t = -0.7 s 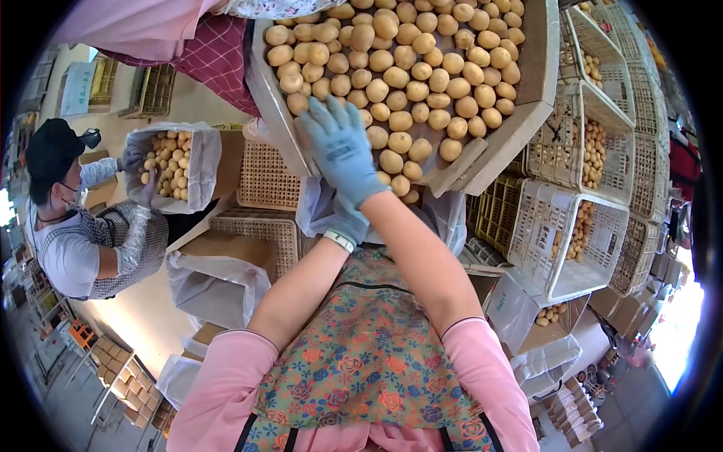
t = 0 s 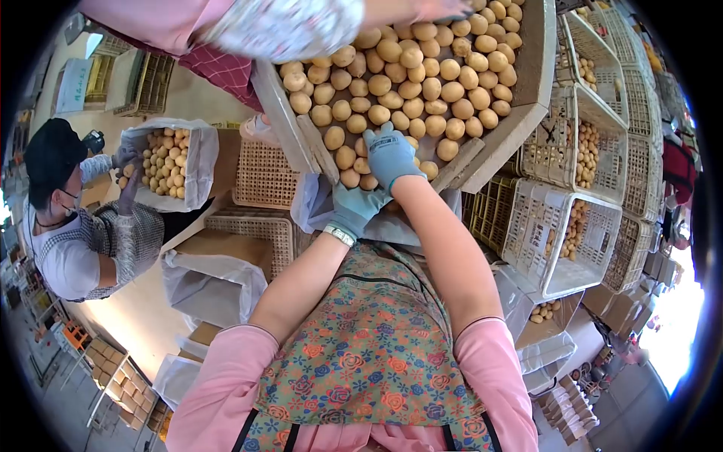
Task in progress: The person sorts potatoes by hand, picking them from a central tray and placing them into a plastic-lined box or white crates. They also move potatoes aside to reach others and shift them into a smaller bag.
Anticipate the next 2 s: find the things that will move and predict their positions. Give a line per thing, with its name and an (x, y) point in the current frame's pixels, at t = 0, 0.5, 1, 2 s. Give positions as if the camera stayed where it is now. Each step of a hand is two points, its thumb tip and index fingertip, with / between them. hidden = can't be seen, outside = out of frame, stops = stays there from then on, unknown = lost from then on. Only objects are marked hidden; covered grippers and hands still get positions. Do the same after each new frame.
small bunch of potatoes: (351, 162) (367, 170) (384, 166) (381, 168)
left hand: (339, 164)/(370, 152) (398, 185)/(376, 152) (369, 191)/(363, 172) (349, 160)/(379, 151)
right hand: (371, 155)/(372, 139) (450, 277)/(455, 263) (345, 175)/(340, 154) (413, 134)/(429, 112)

